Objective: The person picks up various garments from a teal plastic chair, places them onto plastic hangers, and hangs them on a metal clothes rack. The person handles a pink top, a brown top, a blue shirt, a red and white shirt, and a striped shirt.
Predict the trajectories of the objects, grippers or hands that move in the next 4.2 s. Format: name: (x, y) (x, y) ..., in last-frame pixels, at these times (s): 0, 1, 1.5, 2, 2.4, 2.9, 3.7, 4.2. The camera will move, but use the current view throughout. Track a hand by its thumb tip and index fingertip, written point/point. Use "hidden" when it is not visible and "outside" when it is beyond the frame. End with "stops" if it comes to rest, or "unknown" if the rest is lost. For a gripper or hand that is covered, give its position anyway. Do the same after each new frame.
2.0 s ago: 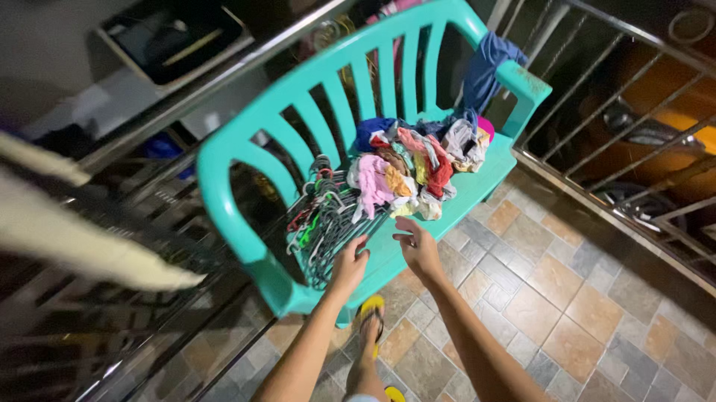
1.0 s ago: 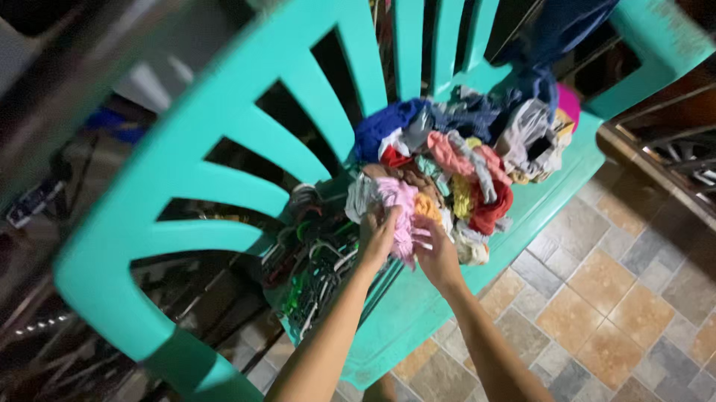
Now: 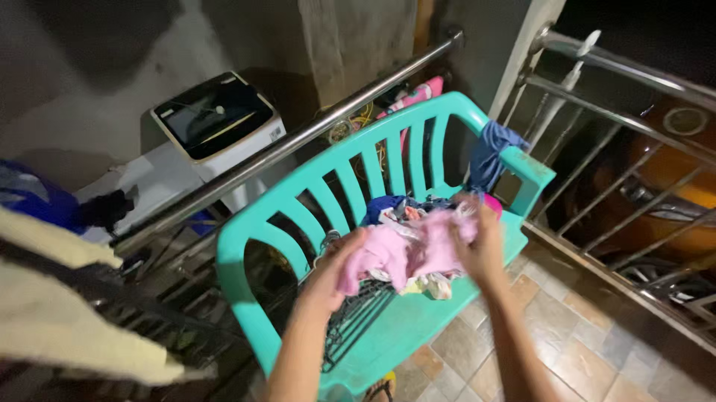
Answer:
pink child's top: (405, 249) outside outside outside outside outside outside outside
left hand: (361, 237)/(370, 238) outside outside (259, 399)/(277, 389) (220, 392)/(250, 367) outside outside outside
right hand: (452, 223)/(459, 202) outside/(366, 391) outside/(309, 396) (349, 381)/(347, 374) (354, 401)/(364, 354) (337, 400)/(322, 399) (362, 387)/(347, 398) outside/(369, 382)

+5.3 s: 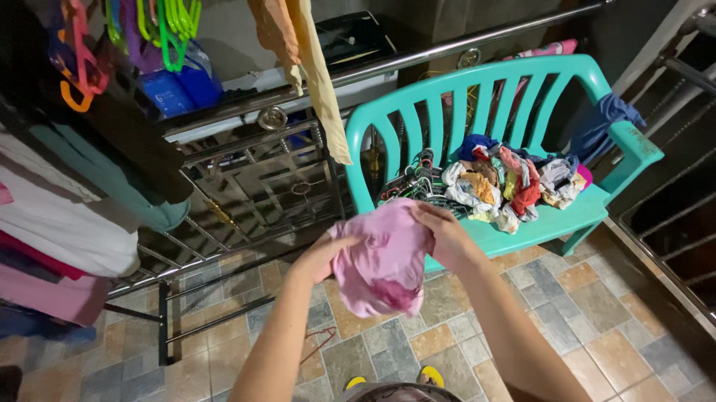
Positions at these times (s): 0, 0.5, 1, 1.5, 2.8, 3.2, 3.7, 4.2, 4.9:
pink child's top: (383, 259) (401, 233) (394, 255) (429, 259) (323, 266) (321, 219) (331, 233) (307, 214) (232, 227)
left hand: (359, 239)/(361, 241) (370, 233)/(355, 213) (372, 208)/(383, 203) (414, 229)/(416, 230) (330, 224)/(324, 213) (284, 210)/(287, 194) (291, 187)/(316, 188) (272, 211)/(266, 205) (214, 187)/(213, 158)
right hand: (416, 212)/(409, 207) (405, 204)/(406, 171) (435, 193)/(423, 165) (421, 189)/(426, 163) (347, 229)/(335, 232) (332, 183)/(344, 175) (309, 209)/(320, 168) (300, 152)/(297, 153) outside

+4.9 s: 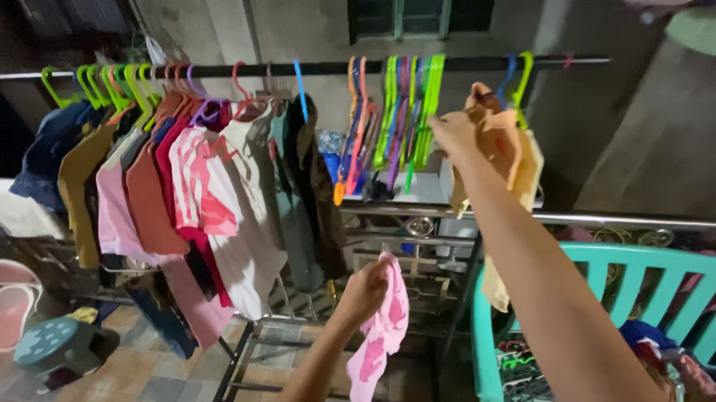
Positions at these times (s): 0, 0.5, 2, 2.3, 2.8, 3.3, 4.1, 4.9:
pink child's top: (383, 324) (383, 302) outside outside outside outside outside outside
lime green plastic hanger: (432, 106) (458, 155) (634, 396) outside outside outside outside outside
left hand: (381, 281)/(390, 255) (395, 265)/(397, 238) (510, 368)/(525, 353) outside outside/(559, 382) (517, 401)/(527, 363) (540, 395)/(538, 371) outside
right hand: (432, 116)/(435, 127) (471, 180)/(475, 174) outside outside outside outside outside outside

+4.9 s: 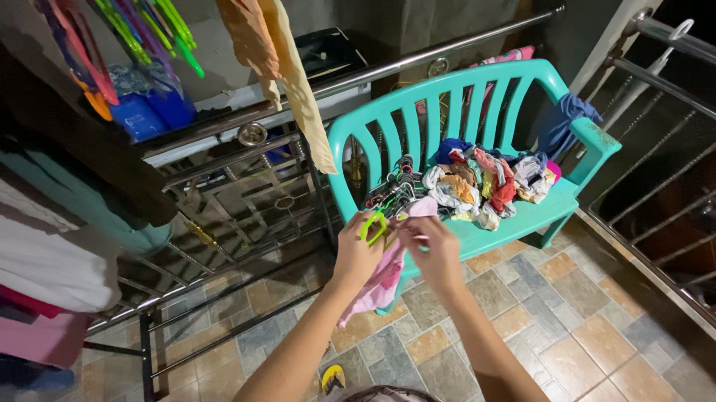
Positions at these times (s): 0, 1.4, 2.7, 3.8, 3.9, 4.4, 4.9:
pink child's top: (383, 268) (397, 275) (385, 282) (432, 215) (433, 205) (354, 195) (260, 77)
lime green plastic hanger: (377, 229) (381, 248) (406, 226) (457, 132) (458, 116) (330, 101) outside
left hand: (381, 232)/(380, 217) (397, 250)/(392, 237) (405, 240)/(404, 228) (400, 175)/(395, 136) (374, 160)/(369, 147) (259, 133)/(262, 133) (223, 141)/(232, 140)
right hand: (406, 236)/(407, 228) (411, 247)/(411, 239) (427, 235)/(432, 230) (496, 163)/(485, 144) (498, 144)/(488, 125) (374, 138)/(361, 109) outside

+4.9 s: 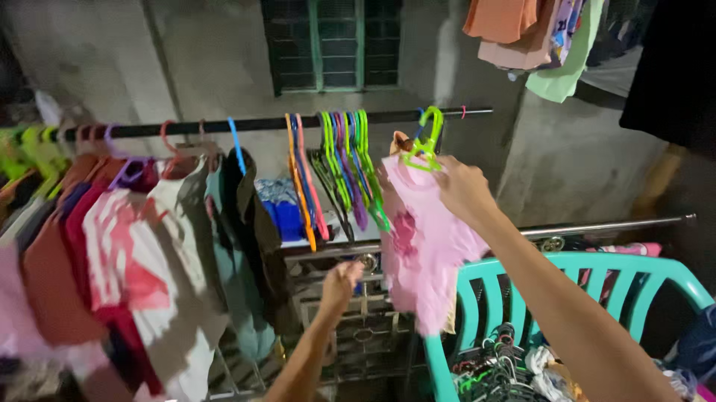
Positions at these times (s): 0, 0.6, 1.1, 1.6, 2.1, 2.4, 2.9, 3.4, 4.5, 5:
pink child's top: (425, 237) (405, 208) (434, 243) stops
lime green plastic hanger: (425, 145) (407, 129) hidden hidden hidden hidden hidden hidden hidden hidden
brown garment: (585, 361) (585, 361) (585, 361) (585, 361) (554, 358) (555, 355) (608, 282) (612, 369) outside outside
left hand: (357, 268)/(363, 268) (431, 288)/(418, 261) outside/(515, 371) (595, 394)/(588, 376) (563, 395)/(561, 387) (545, 388)/(543, 381) (584, 327)/(543, 302) (611, 328)/(605, 327) outside outside
right hand: (437, 176)/(437, 159) (427, 241)/(443, 198) outside/(578, 398) outside (569, 385)/(574, 393) (563, 358)/(562, 356) (635, 273)/(627, 274) (635, 361)/(639, 327) outside outside

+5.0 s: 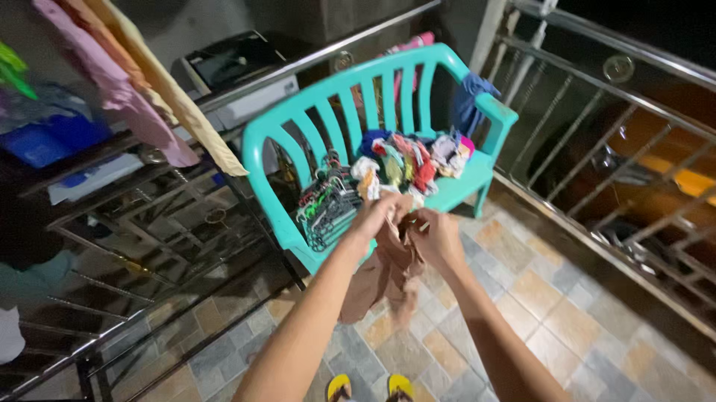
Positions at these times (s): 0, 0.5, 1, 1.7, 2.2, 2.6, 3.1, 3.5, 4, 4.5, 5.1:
brown garment: (384, 268) (390, 242) (386, 237) (391, 243) (300, 252) (286, 298) (301, 236) (340, 224) (316, 234) (327, 257) (315, 262)
left hand: (395, 196)/(399, 206) (414, 242)/(418, 229) (374, 225)/(374, 213) (370, 226)/(376, 226) (258, 258)/(267, 252) (283, 236)/(291, 234) (303, 249)/(301, 259) (278, 236)/(293, 233) (285, 228)/(290, 202) (285, 242)/(302, 236) (305, 263)/(316, 242)
right hand: (415, 230)/(412, 221) (392, 201)/(385, 201) (376, 203)/(371, 204) (370, 227)/(370, 224) (462, 135)/(467, 155) (314, 268)/(308, 243) (298, 203)/(294, 208) (365, 192)/(362, 183) (338, 231)/(335, 207) (339, 209)/(340, 215) (334, 212)/(345, 204)

